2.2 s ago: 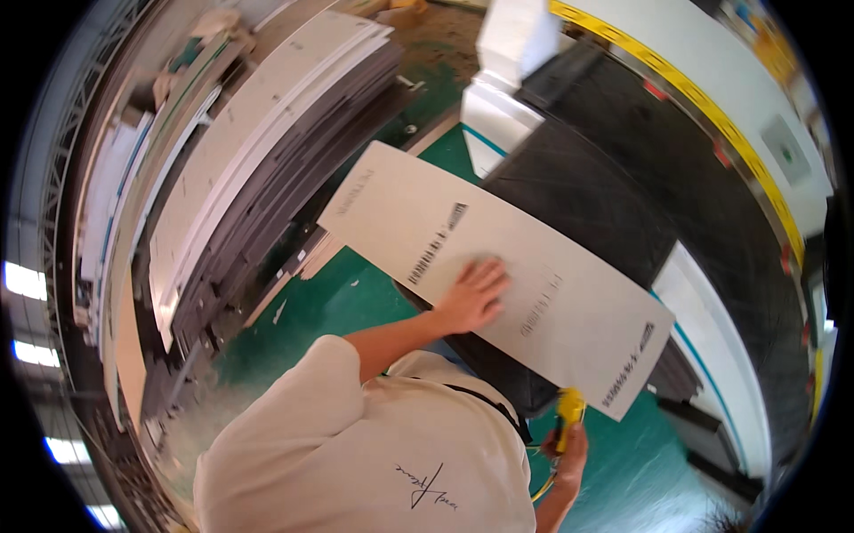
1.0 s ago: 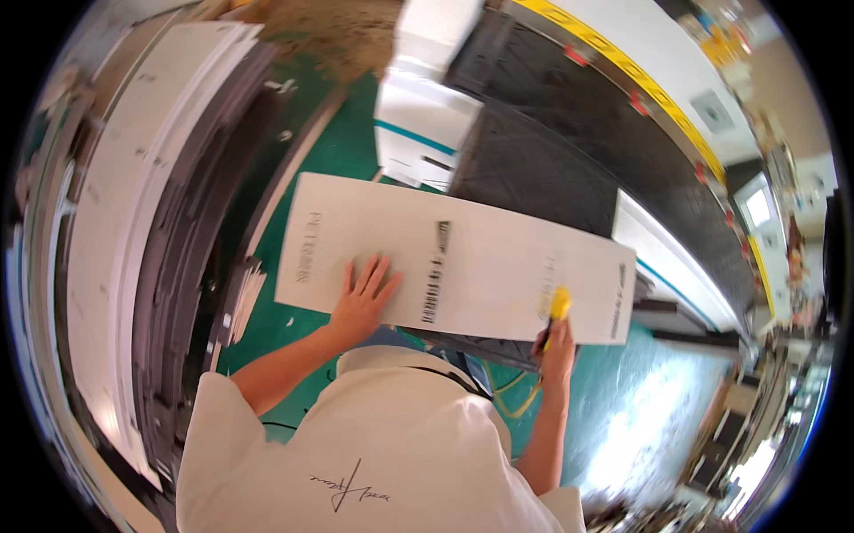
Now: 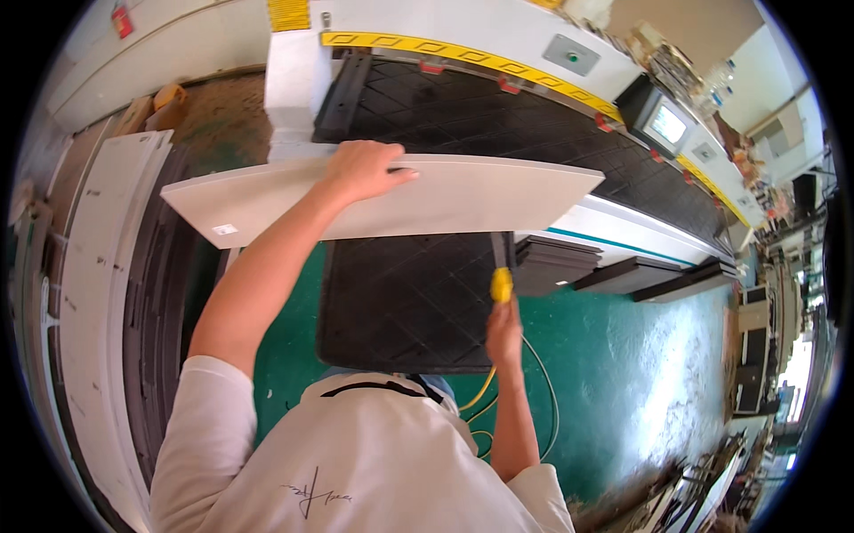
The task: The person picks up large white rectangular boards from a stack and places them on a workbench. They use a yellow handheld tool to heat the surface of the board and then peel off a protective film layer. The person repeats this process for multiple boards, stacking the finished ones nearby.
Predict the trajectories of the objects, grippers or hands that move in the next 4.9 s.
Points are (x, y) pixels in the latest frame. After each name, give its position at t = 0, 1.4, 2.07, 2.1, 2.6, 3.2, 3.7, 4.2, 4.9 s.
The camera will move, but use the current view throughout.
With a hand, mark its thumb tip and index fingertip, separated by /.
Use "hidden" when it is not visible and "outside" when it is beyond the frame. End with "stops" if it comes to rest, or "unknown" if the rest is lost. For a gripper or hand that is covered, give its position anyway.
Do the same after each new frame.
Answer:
white rectangular board: (387, 197) (384, 202) (401, 286) (405, 285) (411, 281) (411, 281) (411, 281) (426, 291) (428, 295)
yellow air blow gun with hose: (502, 285) (336, 304) (532, 358) (517, 354) (320, 284) (306, 264) (396, 221) (420, 220) (418, 219)
small metal blade: hidden hidden hidden hidden hidden hidden (599, 37) (578, 214) (490, 236)
left hand: (413, 176)/(386, 167) (222, 218)/(216, 199) (248, 337)/(260, 308) (251, 337)/(263, 309) (328, 353)/(332, 329) (333, 281)/(329, 268) (408, 265)/(398, 229) (426, 256)/(417, 223) (421, 250)/(415, 225)
right hand: (503, 303)/(505, 293) (356, 313)/(355, 299) (536, 371)/(525, 374) (519, 370)/(510, 375) (319, 308)/(323, 289) (596, 103)/(597, 97) (596, 45)/(597, 40) (578, 208)/(575, 208) (502, 245)/(502, 240)

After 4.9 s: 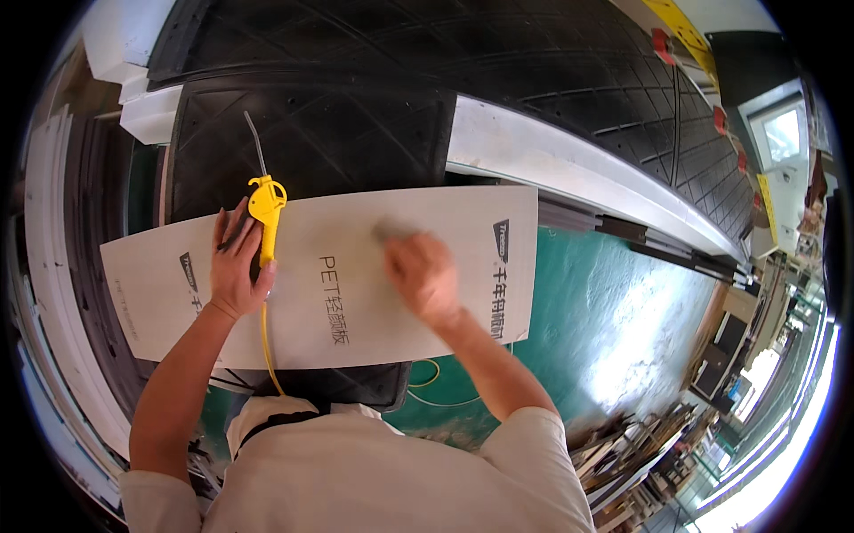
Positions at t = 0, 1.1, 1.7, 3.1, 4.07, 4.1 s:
small metal blade: (387, 231) (532, 192) (527, 268) (529, 277) (549, 175) (564, 180)
right hand: (409, 247)/(407, 243) (548, 196)/(545, 190) (548, 261)/(539, 255) (548, 293)/(539, 286) (547, 183)/(550, 184) (555, 187)/(558, 187)

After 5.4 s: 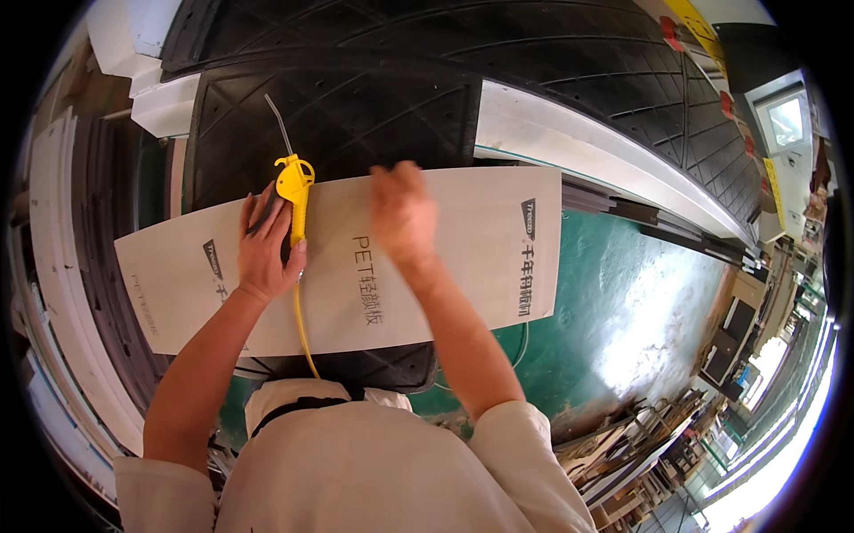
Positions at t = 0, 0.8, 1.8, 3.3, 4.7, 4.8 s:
white rectangular board: (331, 266) (329, 268) (294, 288) (194, 300) (137, 307) (135, 305)
yellow air blow gun with hose: (294, 181) (295, 182) (302, 178) (135, 299) (153, 292) (153, 293)
small metal blade: hidden (566, 158) hidden (501, 164) hidden hidden
left hand: (299, 241)/(290, 198) (298, 240)/(290, 197) (307, 236)/(297, 197) (148, 303)/(155, 291) (160, 308)/(173, 296) (160, 308)/(172, 296)
right hand: (391, 183)/(388, 177) (565, 168)/(570, 163) (472, 167)/(472, 169) (484, 162)/(496, 159) (137, 233)/(138, 233) (162, 220)/(167, 217)

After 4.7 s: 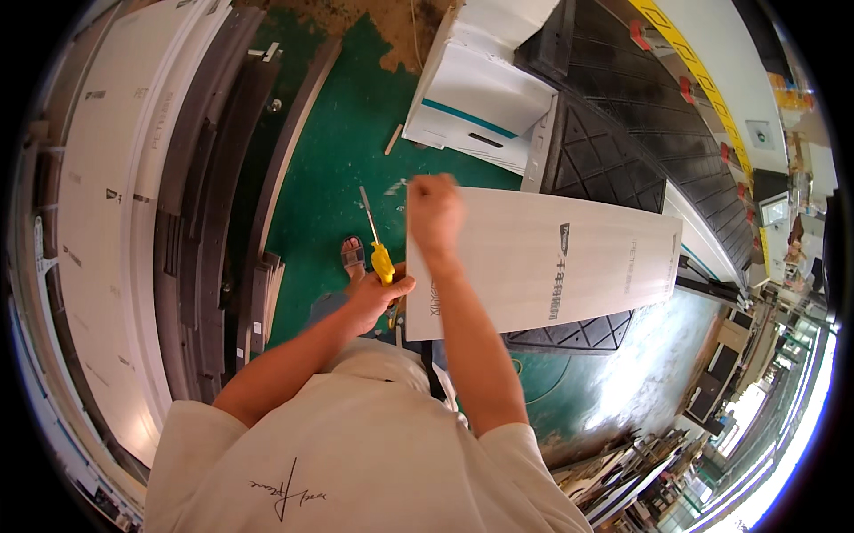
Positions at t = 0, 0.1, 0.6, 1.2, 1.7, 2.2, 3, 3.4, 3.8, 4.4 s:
white rectangular board: (576, 260) (571, 258) (560, 260) (551, 260) (538, 276) (534, 299) (542, 300) (545, 303) (545, 303) (539, 319)
yellow air blow gun with hose: (382, 263) (384, 264) (388, 265) (388, 270) (386, 315) (381, 353) (393, 351) (389, 348) (353, 267) (393, 252)
small metal blade: hidden hidden (396, 183) (420, 179) (393, 182) (396, 181) (403, 276) (407, 318) (397, 341) hidden
left hand: (412, 283)/(413, 272) (415, 282)/(417, 272) (414, 282)/(410, 280) (416, 282)/(413, 287) (412, 318)/(408, 311) (409, 340)/(401, 323) (430, 354)/(414, 316) (417, 344)/(405, 316) (389, 290)/(377, 278) (420, 287)/(403, 274)
right hand: (423, 185)/(423, 185) (489, 186)/(490, 186) (399, 186)/(402, 183) (417, 189)/(418, 183) (412, 191)/(403, 189) (406, 192)/(407, 191) (411, 305)/(412, 305) (413, 323)/(410, 322) (411, 329)/(403, 334) (501, 329)/(496, 332)

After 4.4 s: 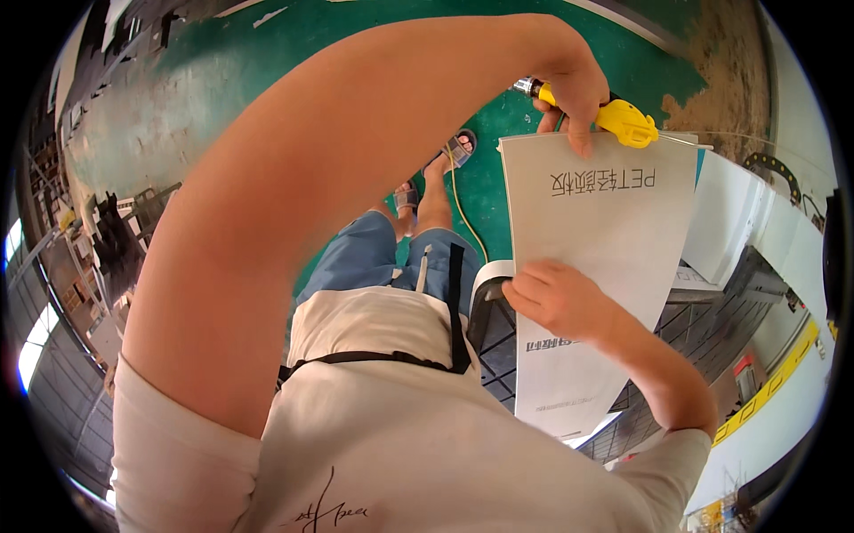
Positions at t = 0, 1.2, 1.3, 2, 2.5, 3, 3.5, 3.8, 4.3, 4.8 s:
white rectangular board: (584, 353) (577, 361) (576, 357) (585, 338) (591, 337) (584, 351) (586, 344) (599, 290) (598, 259) (601, 291)
yellow air blow gun with hose: (624, 123) hidden hidden hidden hidden hidden hidden (538, 346) (498, 285) (377, 234)
small metal blade: hidden (524, 327) (518, 296) (513, 404) (520, 436) (517, 417) (513, 443) (510, 443) (542, 404) (511, 214)
left hand: (580, 163)/(572, 135) (562, 155)/(548, 129) (536, 202)/(521, 183) (532, 296)/(504, 282) (546, 322)/(516, 299) (531, 358)/(507, 335) (526, 362)/(509, 335) (527, 362)/(517, 338) (510, 312)/(494, 293) (408, 249)/(406, 243)
right hand: (524, 294)/(520, 289) (545, 344)/(533, 337) (550, 316)/(536, 311) (529, 411)/(524, 412) (530, 437)/(524, 435) (527, 422)/(524, 422) (520, 447)/(519, 446) (510, 444)/(515, 442) (541, 412)/(545, 404) (533, 228)/(523, 218)

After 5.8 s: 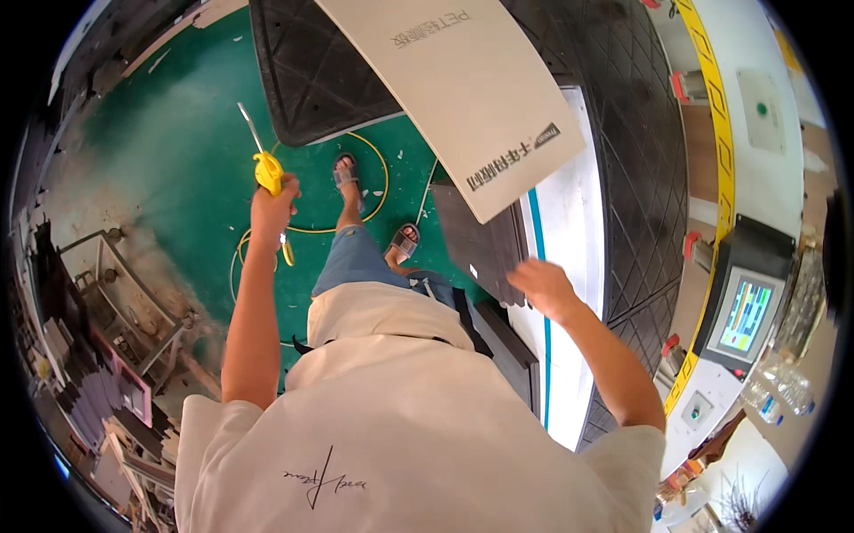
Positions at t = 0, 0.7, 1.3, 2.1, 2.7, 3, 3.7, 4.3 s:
white rectangular board: (447, 60) (447, 60) (412, 23) (394, 66) (333, 48) (398, 36) (362, 88) (372, 74)
yellow air blow gun with hose: (270, 173) (233, 180) (307, 143) outside hidden hidden outside outside
small metal blade: hidden hidden (456, 207) (448, 273) (438, 344) (538, 284) (523, 224) hidden
left hand: (294, 182)/(292, 179) (240, 196)/(230, 154) (294, 150)/(265, 138) outside unknown
right hand: (525, 278)/(515, 272) (510, 196)/(509, 194) (473, 199)/(474, 200) (485, 249)/(483, 251) (433, 337)/(428, 334) (566, 304)/(570, 296) (544, 226)/(544, 231) (555, 224)/(555, 225)

